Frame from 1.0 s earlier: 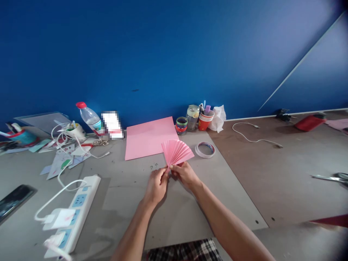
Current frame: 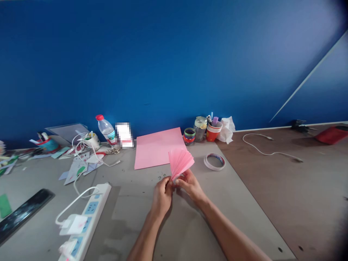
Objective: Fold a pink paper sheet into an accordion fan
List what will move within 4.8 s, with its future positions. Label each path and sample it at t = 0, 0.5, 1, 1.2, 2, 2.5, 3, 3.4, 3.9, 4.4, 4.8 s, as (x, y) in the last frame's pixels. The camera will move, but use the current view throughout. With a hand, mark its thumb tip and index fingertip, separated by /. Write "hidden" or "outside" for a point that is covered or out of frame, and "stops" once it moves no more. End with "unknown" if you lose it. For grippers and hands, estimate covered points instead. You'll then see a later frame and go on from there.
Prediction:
pleated pink paper fan: (179, 164) (179, 164) (183, 165) (183, 165) (181, 166) (187, 165) (187, 166) (180, 172) (182, 175) (181, 171) (183, 171)
left hand: (170, 181)/(174, 181) (167, 182)/(171, 177) (173, 184)/(176, 183) (175, 184)/(178, 188) (178, 186)/(181, 189) (177, 185)/(181, 187) (181, 187)/(183, 185) (180, 182)/(182, 184) (181, 185)/(180, 191) (178, 183)/(179, 188) (180, 186)/(180, 191)
right hand: (176, 180)/(177, 170) (182, 174)/(181, 177) (185, 171)/(186, 176) (185, 170)/(187, 176) (184, 169)/(181, 174) (185, 170)/(185, 172) (184, 170)/(187, 170) (180, 174)/(181, 174) (185, 170)/(192, 159) (185, 175)/(187, 179) (186, 173)/(186, 177)

